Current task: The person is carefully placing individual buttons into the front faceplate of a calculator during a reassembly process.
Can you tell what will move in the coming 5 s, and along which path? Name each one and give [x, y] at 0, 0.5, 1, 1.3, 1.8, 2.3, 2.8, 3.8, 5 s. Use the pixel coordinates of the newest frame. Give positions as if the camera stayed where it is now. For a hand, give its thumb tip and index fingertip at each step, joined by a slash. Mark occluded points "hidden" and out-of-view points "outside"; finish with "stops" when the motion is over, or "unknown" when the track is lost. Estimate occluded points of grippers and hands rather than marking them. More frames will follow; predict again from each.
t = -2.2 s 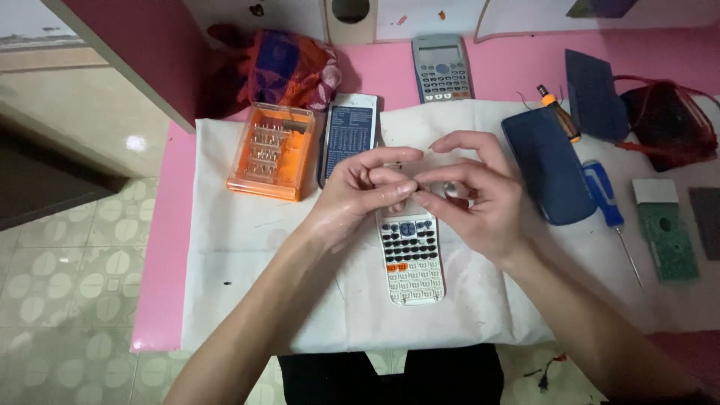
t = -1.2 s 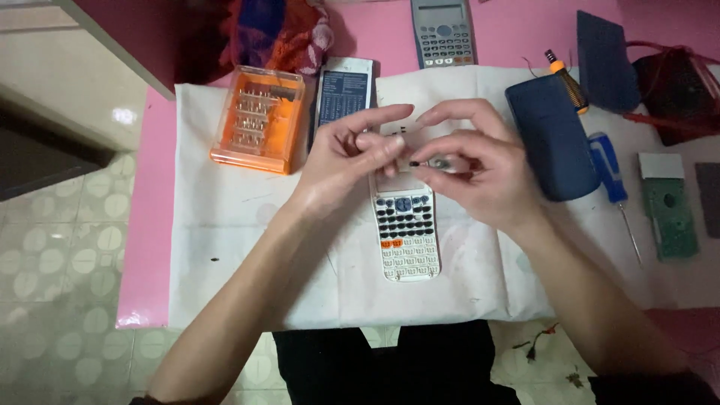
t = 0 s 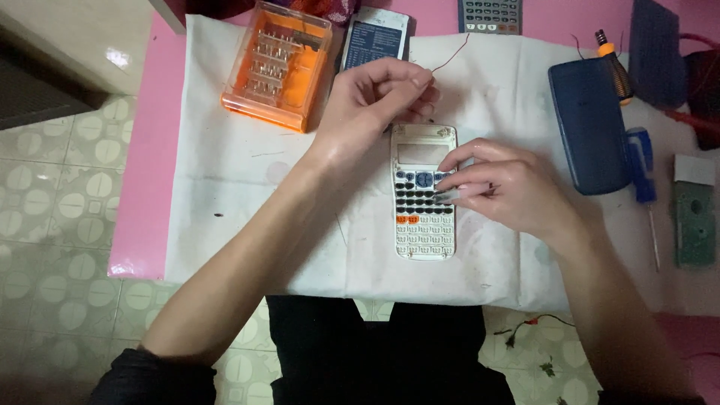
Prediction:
small pink-handled brush: [461, 192] [464, 183] [462, 182] [462, 182] [473, 176] [509, 146] [505, 148] [500, 150] [497, 152]
thin red wire: [452, 57] [455, 60] [455, 63] [456, 62] [463, 88] [452, 83] stops
left hand: [423, 81]/[430, 85] [423, 78]/[429, 86] [423, 81]/[429, 86] [425, 80]/[430, 86] [419, 107]/[431, 111] [427, 199]/[436, 195] [430, 195]/[440, 193] [438, 183]/[434, 184] [433, 187]/[430, 188]
right hand: [463, 187]/[441, 188] [450, 188]/[438, 178] [453, 183]/[438, 176] [443, 193]/[436, 177] [449, 187]/[446, 167] [487, 142]/[486, 133] [489, 143]/[484, 134] [483, 145]/[480, 137] [484, 150]/[478, 142]

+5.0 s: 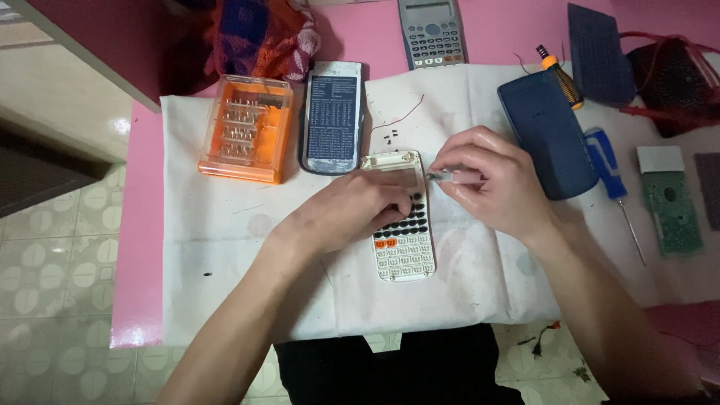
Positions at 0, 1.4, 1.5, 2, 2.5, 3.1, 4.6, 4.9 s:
small pink-handled brush: [456, 175] [454, 176] [454, 176] [494, 169] [496, 199] [493, 181] [418, 161] [417, 163]
small dark calculator button: hidden hidden hidden hidden [437, 186] [435, 169] [400, 148] [397, 143]
left hand: [402, 216]/[400, 218] [410, 216]/[405, 216] [411, 216]/[406, 216] [426, 215]/[427, 209] [433, 181]/[443, 182] [426, 172]/[436, 171] [410, 158]/[402, 145] [407, 155]/[397, 145]
right hand: [444, 174]/[436, 169] [446, 174]/[438, 169] [446, 172]/[437, 167] [454, 168]/[453, 153] [429, 186]/[441, 170] [435, 174]/[438, 158] [436, 175]/[424, 152] [435, 177]/[423, 153]

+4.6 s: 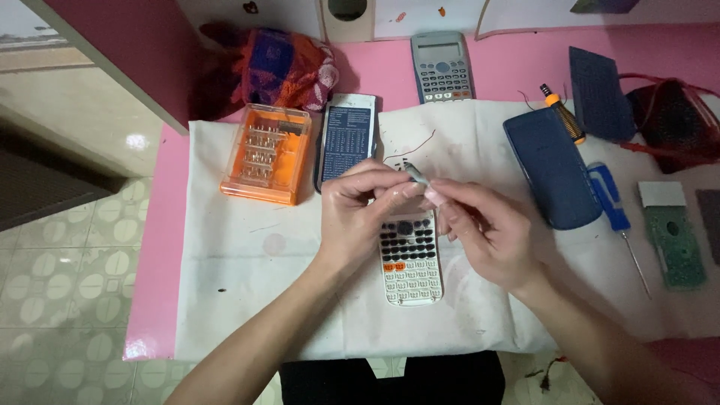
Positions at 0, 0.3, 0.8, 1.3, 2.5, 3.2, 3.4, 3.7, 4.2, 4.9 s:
small pink-handled brush: [429, 191] [428, 193] [480, 169] [491, 167] [466, 189] stops
small dark calculator button: [412, 179] [409, 174] [397, 173] [413, 237] [412, 234] [413, 232] [415, 232] [413, 232] [413, 233] hidden
left hand: [421, 188]/[414, 176] [418, 186]/[409, 176] [399, 175]/[404, 168] [406, 243]/[415, 234] [403, 239]/[408, 233] [407, 239]/[408, 230] [408, 237]/[413, 229] [408, 239]/[411, 231] [409, 242]/[408, 233] [405, 239]/[404, 232]
right hand: [445, 205]/[434, 183] [444, 207]/[433, 184] [480, 182]/[502, 131] [484, 175]/[489, 152] [460, 191]/[456, 174] stops

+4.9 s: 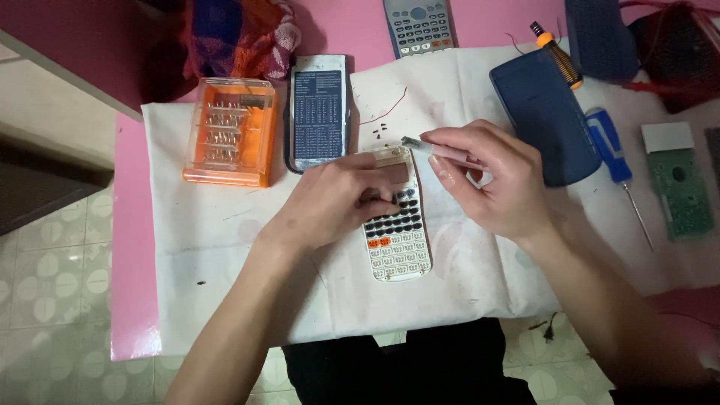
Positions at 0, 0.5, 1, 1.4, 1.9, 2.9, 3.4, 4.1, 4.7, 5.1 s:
left hand: [387, 211]/[385, 203] [390, 210]/[380, 201] [383, 207]/[384, 201] [379, 196]/[379, 188] [379, 205]/[386, 198] [379, 211]/[381, 202] [381, 212]/[389, 198] [384, 213]/[387, 194] [380, 206]/[382, 196] [379, 202]/[391, 198]
right hand: [436, 156]/[430, 136] [434, 157]/[427, 137] [434, 158]/[426, 139] [434, 157]/[427, 137] [435, 154]/[428, 134] [429, 156]/[420, 138] stops

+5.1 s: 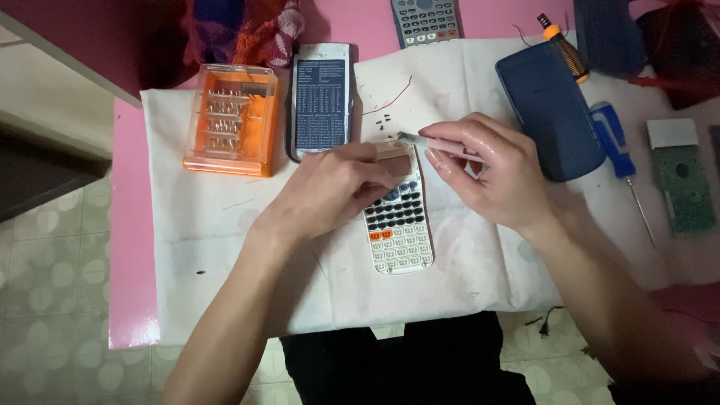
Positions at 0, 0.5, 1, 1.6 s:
left hand: [383, 194]/[395, 190] [384, 207]/[394, 202] [386, 209]/[394, 209] [385, 202]/[388, 200]

